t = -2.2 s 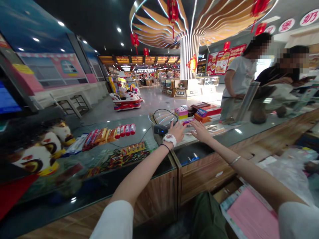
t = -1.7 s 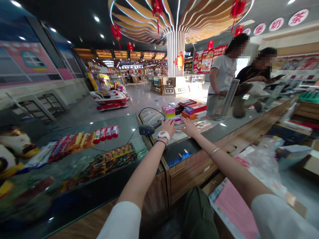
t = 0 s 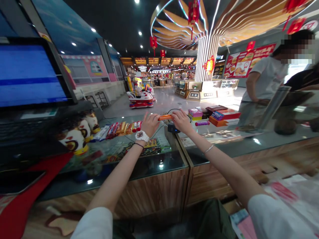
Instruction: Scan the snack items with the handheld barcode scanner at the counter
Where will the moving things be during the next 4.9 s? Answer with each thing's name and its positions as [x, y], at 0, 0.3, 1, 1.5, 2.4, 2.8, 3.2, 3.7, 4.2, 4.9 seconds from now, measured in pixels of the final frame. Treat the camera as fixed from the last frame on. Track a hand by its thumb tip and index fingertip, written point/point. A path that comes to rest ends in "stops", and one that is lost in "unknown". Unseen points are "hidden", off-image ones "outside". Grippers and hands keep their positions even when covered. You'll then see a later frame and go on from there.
black handheld barcode scanner: [173, 129] [173, 129] [173, 129] [173, 129] [173, 129] [175, 128] [170, 126] [161, 121] [158, 125] [158, 124]
orange candy tube: [165, 117] [159, 119] [160, 121] [160, 121] [156, 121] [156, 121] [153, 121] [147, 122] stops
left hand: [159, 122]/[161, 118] [152, 123]/[153, 118] [153, 124]/[153, 120] [154, 126]/[154, 121] [150, 126]/[150, 122] [150, 126]/[151, 123] [148, 126]/[148, 123] [146, 126]/[145, 124] [143, 127]/[142, 125] [143, 127]/[143, 125]
right hand: [172, 119]/[168, 115] [164, 120]/[161, 117] [167, 122]/[164, 119] [166, 123]/[163, 118] [184, 126]/[175, 116] [181, 131]/[173, 122] [177, 129]/[171, 124] [164, 128]/[163, 123] [160, 131]/[162, 129] [160, 131]/[162, 128]

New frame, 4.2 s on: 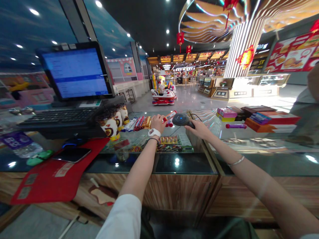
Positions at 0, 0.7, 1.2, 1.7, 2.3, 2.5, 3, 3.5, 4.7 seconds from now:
black handheld barcode scanner: [182, 120] [183, 120] [187, 124] [190, 128] [192, 126] stops
orange candy tube: [169, 116] [169, 116] [170, 116] [171, 116] [170, 115] [165, 115] [158, 118] [159, 119] hidden
left hand: [167, 121]/[166, 119] [167, 121]/[166, 119] [167, 121]/[166, 120] [168, 122]/[166, 120] [168, 119]/[165, 119] [164, 120]/[161, 120] [160, 121]/[157, 121] [162, 122]/[158, 122] [170, 123]/[173, 116]
right hand: [184, 127]/[186, 125] [184, 127]/[186, 124] [194, 129]/[188, 122] [198, 131]/[190, 126] [173, 125]/[173, 113] [167, 125]/[167, 114] [164, 128]/[166, 118] [167, 129]/[168, 119] [176, 124]/[171, 111]

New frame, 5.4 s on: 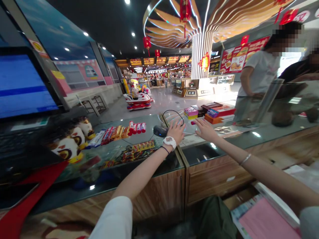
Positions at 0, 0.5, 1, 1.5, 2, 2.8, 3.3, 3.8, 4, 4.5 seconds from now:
purple candy tube: [195, 122] [195, 122] [198, 119] [198, 122] [193, 115] [155, 117] [154, 124] [149, 124] [148, 124] [147, 124]
left hand: [184, 133]/[186, 124] [195, 126]/[194, 119] [194, 124]/[194, 119] [192, 125]/[195, 123] [187, 121]/[190, 116] [151, 121]/[152, 117] [150, 127]/[150, 123] [145, 128]/[145, 125] [143, 129]/[143, 125] [142, 129]/[142, 126]
right hand: [196, 130]/[193, 122] [203, 126]/[201, 118] [202, 125]/[201, 116] [203, 124]/[199, 122] [197, 118]/[195, 115] [162, 118]/[157, 115] [160, 125]/[157, 122] [174, 124]/[168, 115] [171, 135]/[165, 120] [169, 135]/[163, 128]

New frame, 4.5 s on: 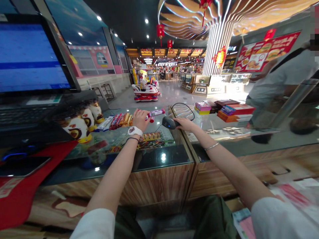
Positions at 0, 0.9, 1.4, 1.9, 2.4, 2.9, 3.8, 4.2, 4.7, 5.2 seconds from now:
black handheld barcode scanner: [170, 123] [166, 115] [165, 116] [165, 117] [167, 121] [177, 123] stops
purple candy tube: [156, 113] [150, 112] [150, 112] [149, 112] [150, 112] [155, 114] [155, 111] [149, 112] [145, 114] [145, 115]
left hand: [150, 118]/[150, 114] [145, 117]/[145, 115] [145, 118]/[145, 116] [146, 118]/[146, 115] [146, 118]/[146, 115] [152, 119]/[151, 117] [153, 116]/[151, 116] [147, 117]/[146, 118] [142, 122]/[140, 115] [140, 122]/[141, 117]
right hand: [176, 128]/[172, 119] [168, 121]/[169, 119] [167, 123]/[169, 122] [167, 123]/[168, 121] [175, 125]/[167, 118] [182, 124]/[174, 121] [156, 122]/[155, 107] [150, 121]/[148, 110] [144, 122]/[142, 112] [145, 122]/[143, 113]

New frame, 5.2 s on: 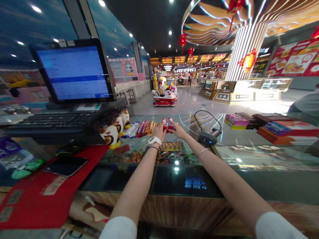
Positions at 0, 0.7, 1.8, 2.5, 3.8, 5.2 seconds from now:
pink snack box: [237, 119] [237, 119] [237, 119] [237, 119] [237, 116] [196, 118]
left hand: [165, 130]/[165, 124] [165, 130]/[166, 124] [204, 136]/[206, 126] [236, 135]/[237, 124] [233, 123]/[232, 118] [189, 127]/[187, 113]
right hand: [169, 130]/[168, 120] [169, 131]/[171, 122] [211, 134]/[209, 120] [239, 130]/[243, 116] [241, 123]/[239, 117] [205, 126]/[200, 122]

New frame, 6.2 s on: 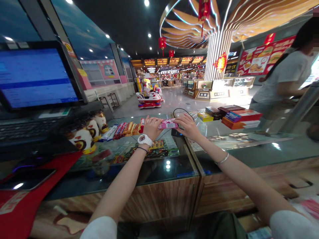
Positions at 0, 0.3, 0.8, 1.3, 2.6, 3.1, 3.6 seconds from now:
black handheld barcode scanner: [177, 132] [177, 132] [177, 132] [180, 132] [174, 125] [174, 126] [174, 127]
pink snack box: [168, 124] [171, 123] [169, 122] [164, 123] [154, 120] stops
left hand: [163, 127]/[164, 121] [167, 126]/[168, 120] [164, 126]/[165, 121] [159, 126]/[161, 122] [149, 124]/[151, 119] stops
right hand: [175, 127]/[171, 122] [177, 125]/[174, 120] [181, 124]/[176, 114] [186, 135]/[178, 129] [174, 133]/[178, 128] [174, 134]/[176, 127] [179, 133]/[174, 124]

